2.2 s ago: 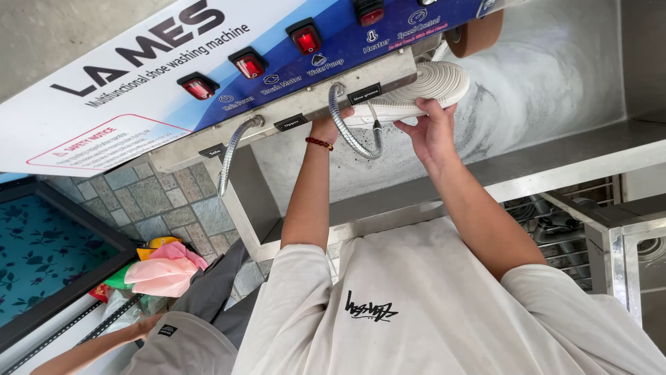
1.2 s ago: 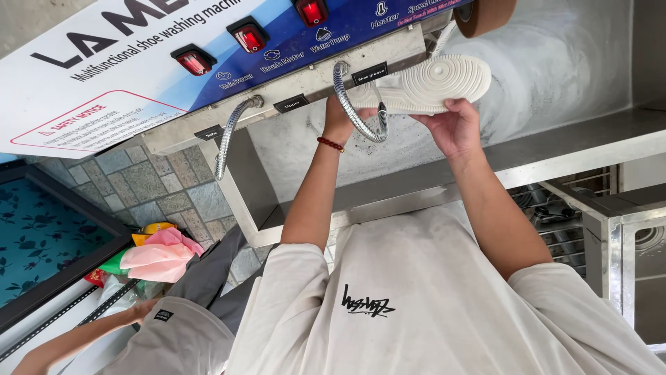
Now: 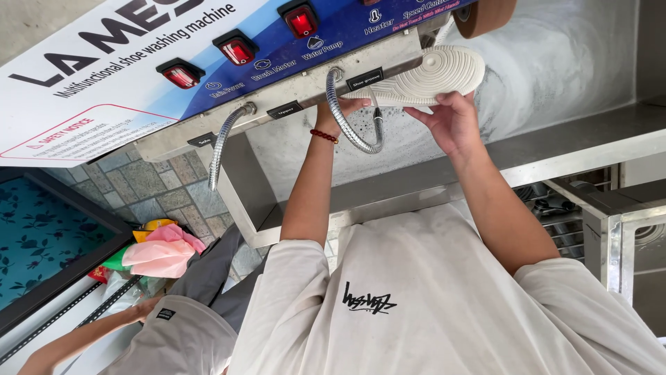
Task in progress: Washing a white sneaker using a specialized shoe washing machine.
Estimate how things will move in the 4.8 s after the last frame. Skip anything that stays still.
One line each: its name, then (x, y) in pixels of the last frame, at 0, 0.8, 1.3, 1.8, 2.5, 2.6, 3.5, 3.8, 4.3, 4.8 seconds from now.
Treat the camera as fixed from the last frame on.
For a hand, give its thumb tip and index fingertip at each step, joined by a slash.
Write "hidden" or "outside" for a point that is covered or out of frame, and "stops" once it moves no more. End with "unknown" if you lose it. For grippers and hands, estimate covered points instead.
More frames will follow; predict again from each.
white sneaker: (414, 79) (414, 84) (406, 105) (388, 128) (344, 104) (342, 103) (348, 102) (350, 102) (351, 97) (342, 98)
left hand: (364, 102)/(360, 96) (376, 112)/(364, 88) (379, 150)/(359, 117) (385, 176)/(363, 160) (290, 101)/(296, 92) (280, 95)/(290, 83) (282, 88)/(295, 74) (282, 86)/(295, 68) (280, 89)/(294, 74) (286, 89)/(296, 80)
right hand: (441, 96)/(445, 67) (457, 98)/(437, 69) (447, 102)/(428, 83) (368, 168)/(389, 128) (360, 124)/(368, 79) (355, 114)/(363, 85) (353, 90)/(360, 75) (355, 91)/(363, 78) (354, 88)/(359, 69) (349, 76)/(356, 64)

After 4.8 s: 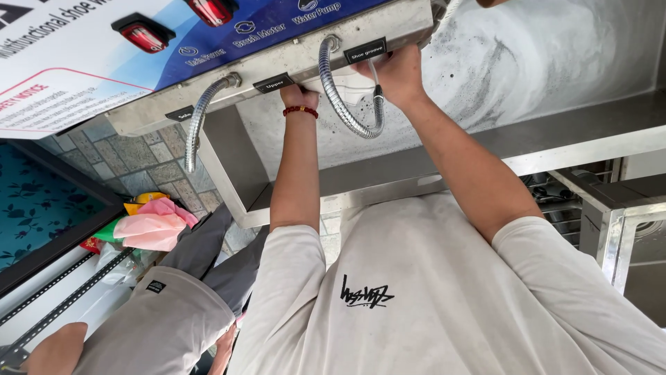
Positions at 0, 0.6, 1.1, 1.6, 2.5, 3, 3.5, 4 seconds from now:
white sneaker: (343, 83) (344, 85) (378, 105) (364, 151) (478, 135) (486, 88) (496, 70) (485, 63)
flexible metal hose with nozzle: (341, 112) (341, 112) (341, 112) (341, 112) (341, 112) (293, 124) (334, 106) (352, 104)
left hand: (283, 71)/(293, 60) (295, 77)/(306, 68) (303, 95)/(312, 78) (270, 167)/(283, 142) (406, 65)/(423, 50) (310, 79)/(353, 120) (355, 53)/(390, 105) (397, 30)/(424, 13)
right hand: (352, 61)/(361, 47) (354, 61)/(366, 44) (407, 141)/(422, 84) (414, 172)/(430, 115) (482, 189)/(542, 169) (503, 109)/(544, 73) (519, 81)/(555, 40) (521, 95)/(582, 47)

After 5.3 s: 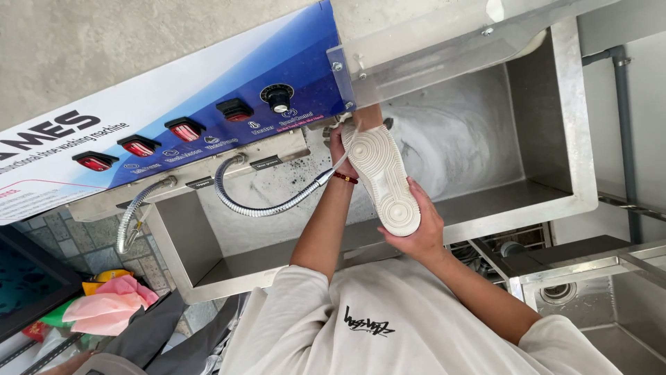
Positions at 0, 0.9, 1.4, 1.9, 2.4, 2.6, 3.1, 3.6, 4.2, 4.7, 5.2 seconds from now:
white sneaker: (381, 177) (387, 153) (385, 133) (376, 139) (381, 139) (380, 141) (385, 139) (401, 176) (379, 175) (361, 151) (361, 144)
left hand: (339, 124)/(365, 117) (354, 110)/(375, 104) (354, 99)/(367, 88) (350, 108)/(368, 101) (354, 128)/(372, 122) (355, 129)/(377, 124) (353, 125)/(375, 116) (359, 122)/(386, 114) (331, 129)/(349, 119) (318, 127)/(335, 115) (325, 134)/(342, 119)
right hand: (381, 227)/(413, 185) (371, 195)/(411, 157) (364, 169)/(404, 134) (355, 150)/(390, 124) (360, 146)/(388, 131) (357, 145)/(384, 138) (366, 148)/(397, 127) (388, 230)/(433, 203) (380, 217)/(413, 181) (358, 185)/(378, 144) (350, 172)/(374, 134)

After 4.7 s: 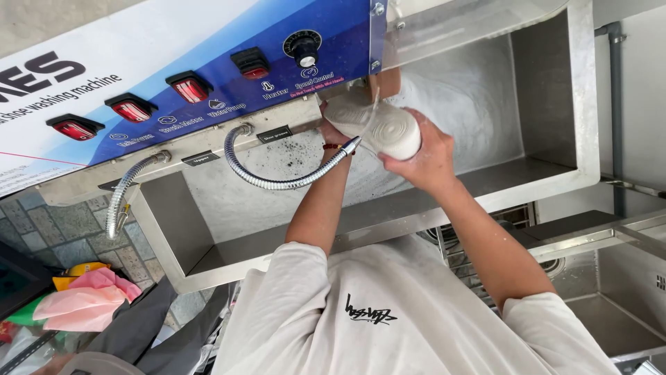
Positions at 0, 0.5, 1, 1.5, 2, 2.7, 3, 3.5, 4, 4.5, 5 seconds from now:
white sneaker: (375, 123) (374, 116) (422, 118) (434, 143) (405, 144) (381, 124) (378, 127) (388, 142) (364, 116) (365, 109) (391, 148)
left hand: (322, 102)/(340, 89) (330, 109)/(347, 93) (359, 89)/(376, 81) (366, 90)/(379, 83) (376, 81)/(386, 71) (358, 78)/(376, 73) (362, 93)/(369, 88) (362, 95)/(367, 87) (356, 86)/(361, 83) (354, 80)/(356, 72) (359, 86)/(370, 81)
right hand: (381, 154)/(405, 109) (374, 140)/(400, 98) (425, 138)/(464, 105) (448, 164)/(495, 135) (429, 163)/(430, 146) (407, 115)/(400, 107) (401, 119)/(391, 110) (413, 149)/(410, 130) (383, 107)/(382, 93) (387, 94)/(377, 96) (424, 161)/(417, 139)

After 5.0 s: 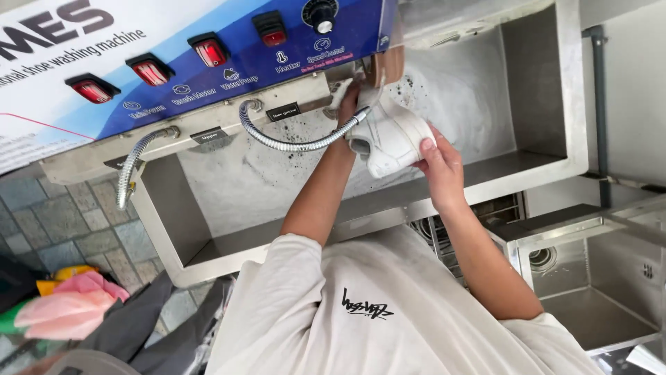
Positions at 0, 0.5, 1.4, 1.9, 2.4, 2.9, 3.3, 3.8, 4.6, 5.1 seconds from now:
white sneaker: (391, 135) (411, 144) (428, 154) (427, 153) (433, 148) (425, 144) (431, 141) (427, 140) (410, 123) (413, 113)
left hand: (358, 81)/(369, 76) (386, 81)/(396, 80) (418, 99)/(401, 84) (414, 89)/(404, 81) (400, 86)/(404, 76) (391, 81)/(401, 82) (406, 84)/(406, 80) (390, 83)/(416, 77) (370, 68)/(382, 71) (370, 65)/(379, 63)
right hand: (427, 139)/(418, 121) (455, 179)/(450, 158) (470, 173)/(456, 156) (465, 174)/(461, 156) (482, 169)/(455, 158) (469, 159)/(446, 155) (469, 160)/(438, 156) (460, 174)/(434, 166) (444, 143)/(438, 146) (437, 120)/(443, 124)

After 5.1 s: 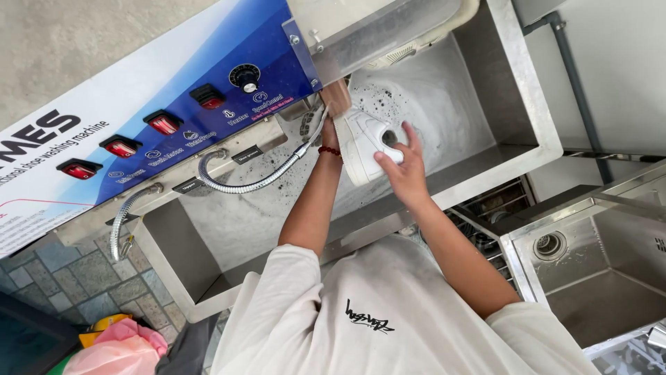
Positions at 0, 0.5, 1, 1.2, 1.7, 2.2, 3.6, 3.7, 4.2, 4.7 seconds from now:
white sneaker: (367, 144) (361, 123) (362, 120) (358, 122) (363, 128) (365, 142) (361, 147) (364, 141) (362, 127) (359, 116)
left hand: (327, 103)/(338, 98) (326, 101)/(339, 94) (332, 115)/(348, 110) (335, 122)/(344, 109) (363, 124)/(348, 105) (345, 115)/(333, 102) (327, 112)/(333, 104) (340, 115)/(343, 108) (349, 114)/(335, 90) (345, 115)/(345, 95)
right hand: (378, 155)/(385, 156) (372, 106)/(369, 110) (368, 99)/(367, 103) (361, 116)/(361, 107) (370, 103)/(370, 106) (358, 136)/(360, 129) (359, 90)/(359, 90) (358, 80)/(361, 84) (356, 75)/(356, 76) (360, 68)/(355, 68)

